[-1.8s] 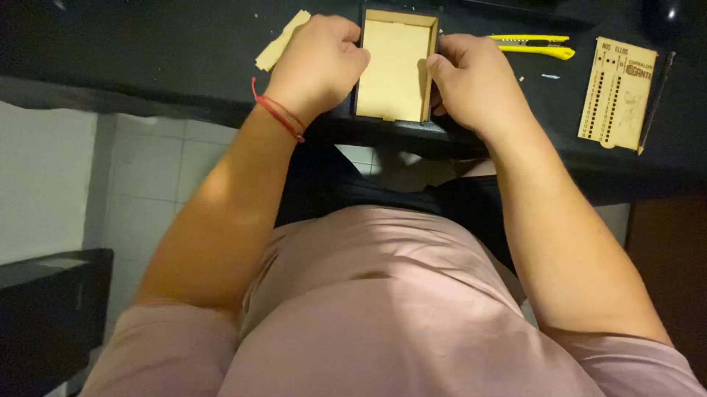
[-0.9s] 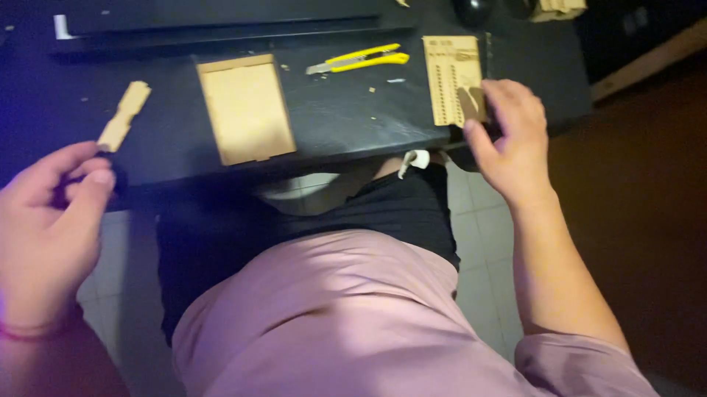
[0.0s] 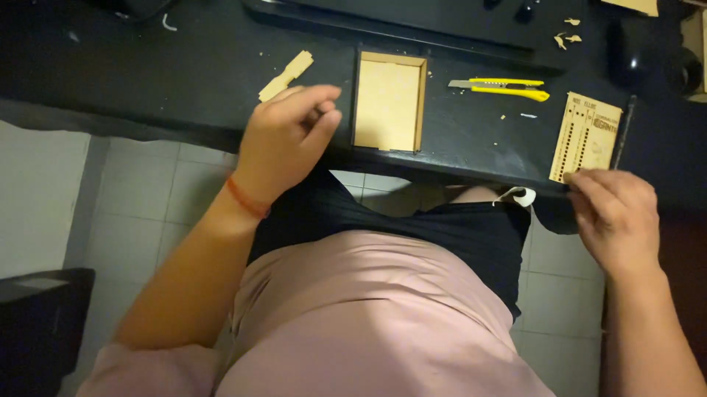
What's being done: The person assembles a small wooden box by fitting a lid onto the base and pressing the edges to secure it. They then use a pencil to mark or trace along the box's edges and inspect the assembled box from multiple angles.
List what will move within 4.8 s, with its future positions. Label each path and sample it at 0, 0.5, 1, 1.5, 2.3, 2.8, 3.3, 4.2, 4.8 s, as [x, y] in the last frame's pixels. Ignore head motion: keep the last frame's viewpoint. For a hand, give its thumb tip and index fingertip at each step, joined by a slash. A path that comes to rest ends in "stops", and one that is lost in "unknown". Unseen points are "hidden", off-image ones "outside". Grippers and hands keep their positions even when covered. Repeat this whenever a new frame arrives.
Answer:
engraved wooden lid with holes: [587, 140] [628, 124] [606, 114] [410, 17] [412, 27] [408, 30] [407, 29] [405, 35] [406, 38]
left hand: [331, 109]/[339, 98] [355, 78]/[355, 44] [364, 90]/[354, 43] [364, 94]/[355, 48] [364, 93]/[355, 42] [365, 93]/[356, 44] [364, 91]/[358, 44] [372, 37]/[363, 46] [369, 34]/[367, 34]
right hand: [574, 189]/[571, 176] [688, 132]/[683, 116] [590, 131]/[600, 125] [433, 7]/[441, 27] [439, 15]/[433, 3] [434, 14]/[433, 6] [432, 13]/[427, 4] unknown

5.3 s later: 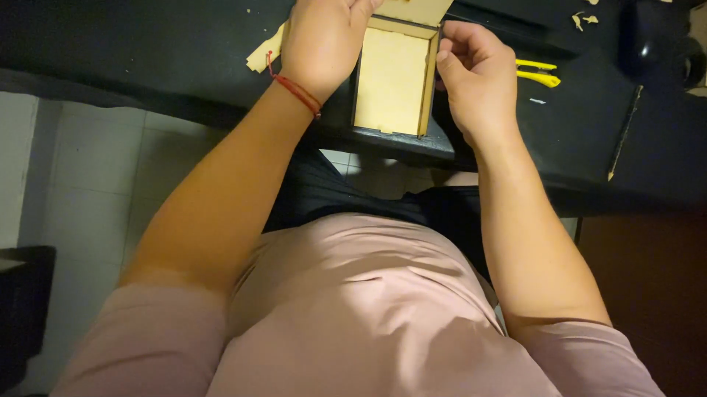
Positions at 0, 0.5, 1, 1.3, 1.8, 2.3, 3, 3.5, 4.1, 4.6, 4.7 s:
engraved wooden lid with holes: [412, 9] [410, 14] [408, 15] [406, 18] [405, 17] [406, 9] [397, 73] [395, 82] [396, 74] stops
left hand: outside/[364, 3] outside/[346, 20] [361, 2]/[347, 25] [354, 6]/[345, 22] [366, 0]/[351, 20] [338, 23]/[355, 19] [355, 36]/[354, 40] [371, 72]/[352, 63] [374, 121]/[376, 70] [378, 116]/[364, 57] [380, 115]/[361, 57]
right hand: [441, 46]/[433, 30] [442, 51]/[448, 16] [444, 46]/[441, 24] [440, 44]/[435, 23] [437, 46]/[428, 22] [436, 49]/[430, 23] [432, 56]/[424, 33] [432, 54]/[432, 62] [434, 47]/[430, 52] [439, 102]/[444, 66] [436, 108]/[440, 74]

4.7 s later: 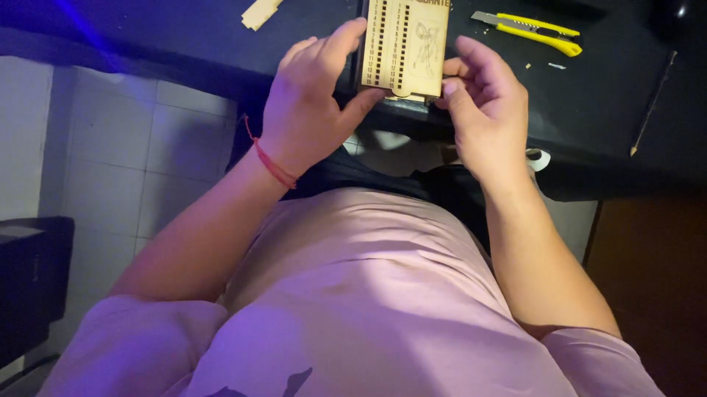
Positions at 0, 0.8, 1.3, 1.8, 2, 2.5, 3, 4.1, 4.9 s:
small notched wooden strip: [263, 9] [263, 9] [263, 9] [263, 9] [263, 9] outside [386, 116] [400, 90] [406, 89]
left hand: [385, 89]/[364, 24] [374, 96]/[364, 40] [361, 102]/[362, 44] [350, 103]/[362, 38] [330, 93]/[346, 23] [260, 33]/outside [341, 138]/[344, 96] [383, 112]/[377, 48] [384, 89]/[390, 42]
right hand: [448, 82]/[456, 43] [426, 100]/[450, 48] [430, 105]/[449, 44] [455, 115]/[462, 45] [470, 112]/[477, 52] [459, 148]/[460, 123] [428, 155]/[423, 118] [439, 101]/[439, 101] [445, 93]/[451, 98]

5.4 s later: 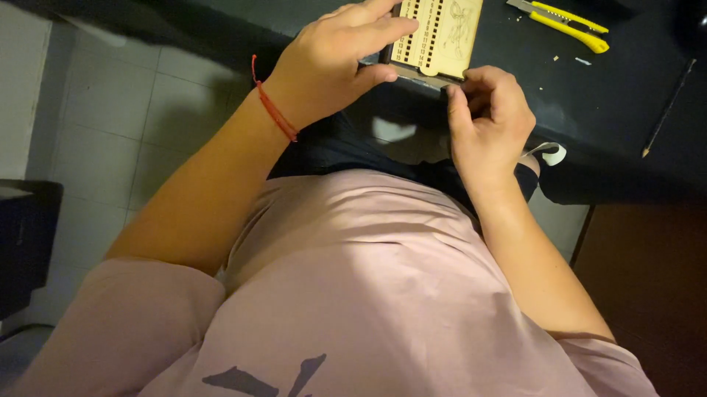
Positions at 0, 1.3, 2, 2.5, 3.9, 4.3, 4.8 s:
open wooden box base: [434, 33] [427, 27] [432, 30] [423, 25] [418, 18] [418, 20] [419, 35]
engraved wooden lid with holes: [437, 29] [429, 21] [434, 22] [425, 20] [420, 13] [419, 14] [421, 29]
small notched wooden strip: [423, 79] [416, 73] [431, 76] [414, 73] [407, 67] [408, 65] [407, 89]
left hand: [398, 76]/[410, 28] [400, 92]/outside [428, 82]/[457, 41] [391, 76]/[447, 0] [362, 64]/[402, 2] [367, 63]/[399, 4] [362, 87]/[402, 40]
right hand: [456, 88]/[468, 79] [451, 84]/[468, 49] [436, 85]/[457, 38] [430, 83]/[443, 51] [435, 78]/[448, 58] [434, 74]/[442, 59] [430, 95]/[439, 84]

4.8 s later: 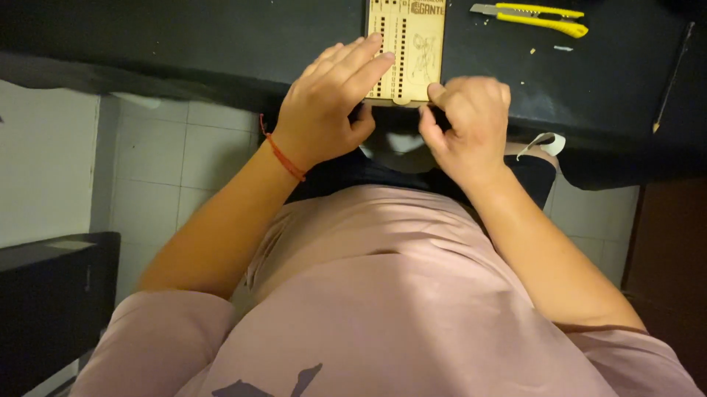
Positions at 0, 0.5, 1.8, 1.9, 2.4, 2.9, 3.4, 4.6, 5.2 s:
open wooden box base: [403, 53] [406, 50] outside outside outside [437, 21] [418, 48] [417, 49] [420, 26]
engraved wooden lid with holes: [404, 47] [407, 45] outside outside outside [438, 0] [419, 43] [417, 44] [420, 22]
small notched wooden strip: [398, 105] [405, 112] outside outside outside [436, 32] hidden hidden hidden
left hand: [360, 108]/[390, 59] [377, 105]/[391, 105] outside outside outside [409, 44]/[419, 33] [397, 112]/[406, 106] [388, 118]/[395, 56] [391, 94]/[396, 22]
right hand: [427, 105]/[433, 94] [423, 116]/[436, 97] outside outside outside [448, 43]/[451, 38] [428, 114]/[425, 112] [422, 123]/[458, 65] [426, 100]/[456, 41]

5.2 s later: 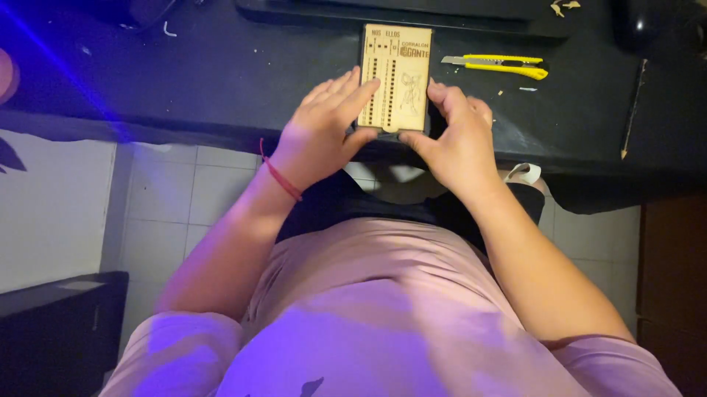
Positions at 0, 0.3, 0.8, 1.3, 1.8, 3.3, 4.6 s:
engraved wooden lid with holes: [394, 78] [395, 69] [393, 63] stops
left hand: [376, 135]/[375, 79] [368, 127]/[374, 66] [363, 118]/[379, 70] [361, 119]/[375, 73] [350, 119]/[375, 75] [354, 118]/[370, 61] [354, 119]/[370, 52]
right hand: [405, 138]/[425, 91] [403, 130]/[428, 86] [404, 123]/[430, 79] [405, 125]/[427, 80] [420, 123]/[425, 74] [419, 126]/[426, 76] [420, 126]/[431, 63]

